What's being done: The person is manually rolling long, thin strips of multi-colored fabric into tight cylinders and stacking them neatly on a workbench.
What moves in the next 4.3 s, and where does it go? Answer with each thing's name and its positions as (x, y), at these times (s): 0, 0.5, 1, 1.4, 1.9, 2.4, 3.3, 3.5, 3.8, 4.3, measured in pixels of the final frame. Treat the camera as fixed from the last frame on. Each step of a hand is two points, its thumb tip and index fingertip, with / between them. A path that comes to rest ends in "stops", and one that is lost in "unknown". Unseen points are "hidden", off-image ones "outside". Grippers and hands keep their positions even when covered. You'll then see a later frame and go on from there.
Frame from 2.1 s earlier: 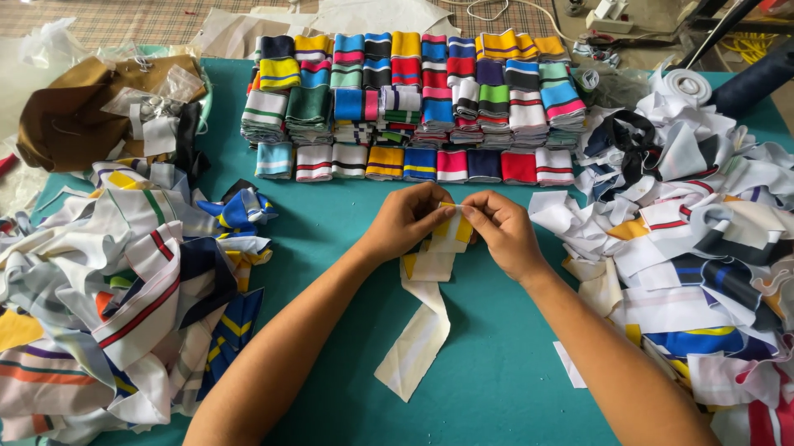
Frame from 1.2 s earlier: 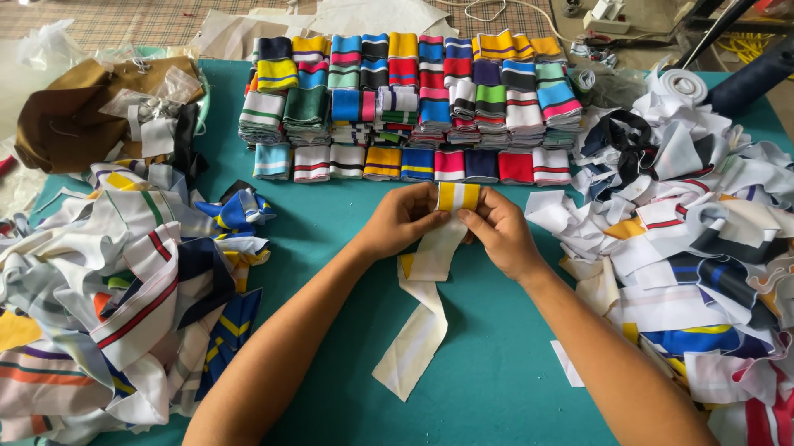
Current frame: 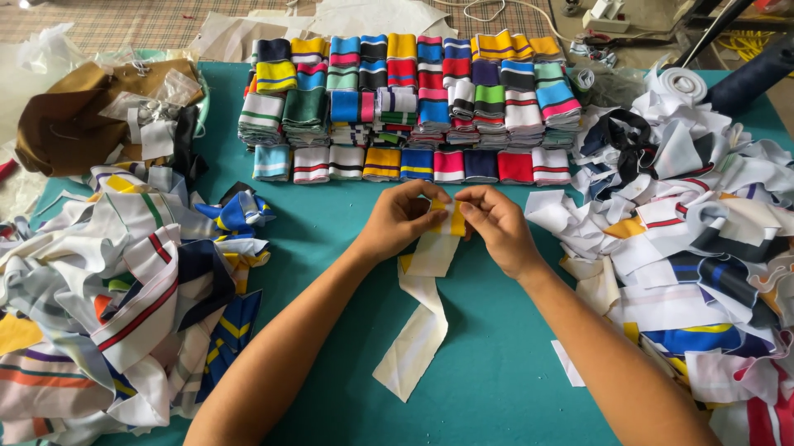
left hand: (451, 215)/(455, 199) (452, 212)/(451, 210) (450, 206)/(452, 202) (451, 207)/(453, 204) (448, 203)/(452, 206) (453, 213)/(448, 212) (450, 203)/(449, 208) (450, 202)/(453, 208) (428, 196)/(452, 206) (450, 207)/(451, 192)
right hand: (464, 206)/(456, 199) (457, 209)/(454, 213) (460, 206)/(455, 214) (461, 205)/(455, 219) (460, 206)/(454, 216) (462, 205)/(457, 212) (457, 210)/(459, 212) (458, 210)/(459, 213) (469, 212)/(460, 212) (447, 225)/(453, 171)

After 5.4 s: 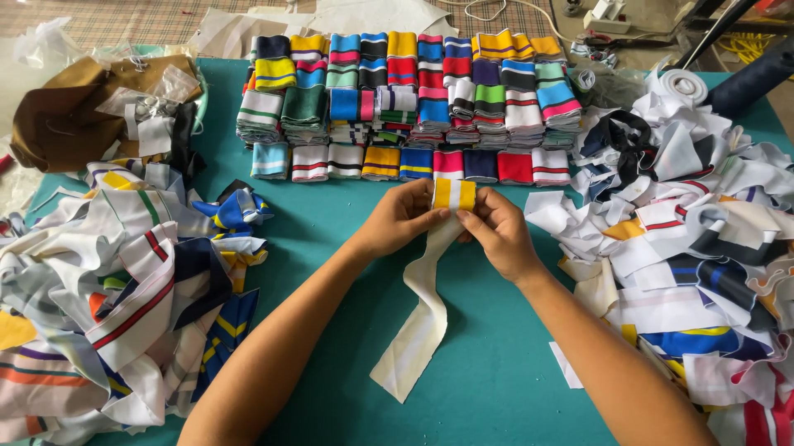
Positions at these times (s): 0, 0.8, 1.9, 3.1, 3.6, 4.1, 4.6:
yellow and white striped fabric strip: (423, 268) (439, 271) (440, 274) (439, 262) (431, 267) (430, 260) (438, 254)
left hand: (458, 214)/(453, 209) (454, 216)/(452, 201) (447, 214)/(450, 208) (463, 216)/(458, 208) (422, 198)/(444, 204) (454, 214)/(455, 197) (448, 213)/(443, 211)
right hand: (455, 209)/(457, 211) (464, 208)/(454, 203) (448, 211)/(451, 180) (451, 202)/(452, 206) (469, 210)/(457, 206) (455, 209)/(450, 197) (452, 208)/(452, 204)

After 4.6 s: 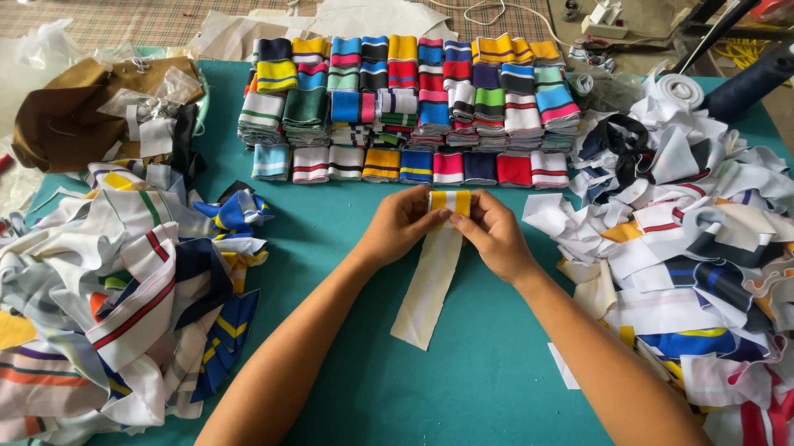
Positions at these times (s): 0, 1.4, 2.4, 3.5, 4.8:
yellow and white striped fabric strip: (437, 256) (437, 251) (440, 244) (443, 233) (448, 220)
left hand: (447, 216)/(443, 214) (451, 221)/(451, 209) (453, 215)/(446, 215) (431, 205)/(441, 209) (446, 199)/(447, 196)
right hand: (451, 211)/(451, 207) (464, 208)/(453, 198) (461, 207)/(455, 212) (467, 214)/(457, 211) (447, 217)/(442, 221)

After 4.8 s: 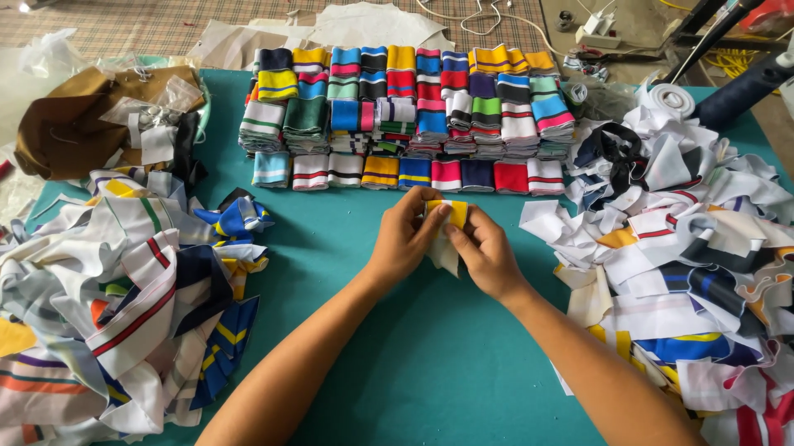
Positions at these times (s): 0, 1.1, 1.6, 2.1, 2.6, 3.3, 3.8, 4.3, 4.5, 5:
yellow and white striped fabric strip: (448, 228) (451, 228) (452, 224) (455, 221) (464, 221) (456, 215) (329, 167) (313, 168) stops
left hand: (446, 208)/(446, 204) (433, 215)/(443, 215) (449, 219)/(448, 208) (454, 221)/(451, 222) (461, 233)/(454, 229) (452, 217)/(452, 211) (325, 160)/(326, 151) (300, 162)/(298, 155) (292, 153)/(287, 139) (294, 187)/(311, 174)
right hand: (447, 225)/(442, 229) (466, 225)/(458, 215) (466, 214)/(456, 199) (465, 213)/(461, 208) (465, 218)/(466, 215) (464, 215)/(464, 210) (461, 220)/(460, 217) (460, 222)/(459, 219) stops

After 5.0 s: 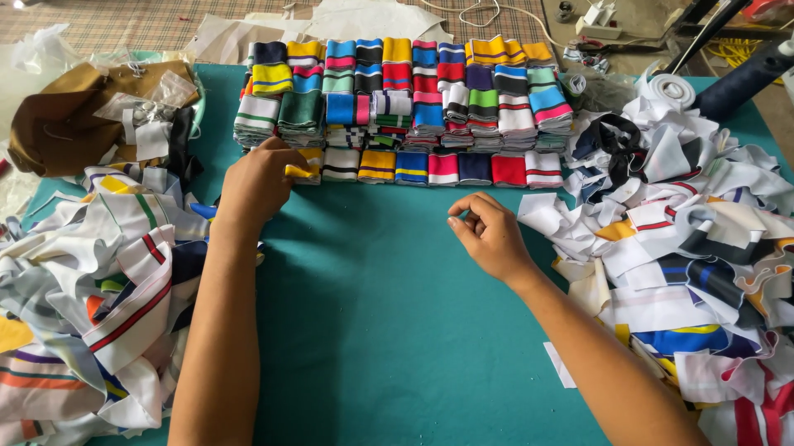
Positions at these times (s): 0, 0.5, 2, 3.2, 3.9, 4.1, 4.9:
yellow and white striped fabric strip: hidden hidden (270, 249) (419, 259) (432, 249) (420, 234) (420, 247)
blue fabric strip with yellow stripes: (203, 211) (203, 211) (295, 222) (308, 237) (232, 239) stops
left hand: (288, 182)/(305, 168) (308, 183)/(317, 171) (273, 204)/(281, 196) (299, 223)/(298, 220) (423, 265)/(431, 237) (423, 228)/(429, 227) (427, 281)/(430, 260)
right hand: (454, 219)/(453, 218) (453, 220)/(451, 219) (451, 221)/(450, 221) (471, 250)/(462, 250) (478, 247)/(468, 251) (468, 208)/(471, 186) (454, 205)/(452, 212)

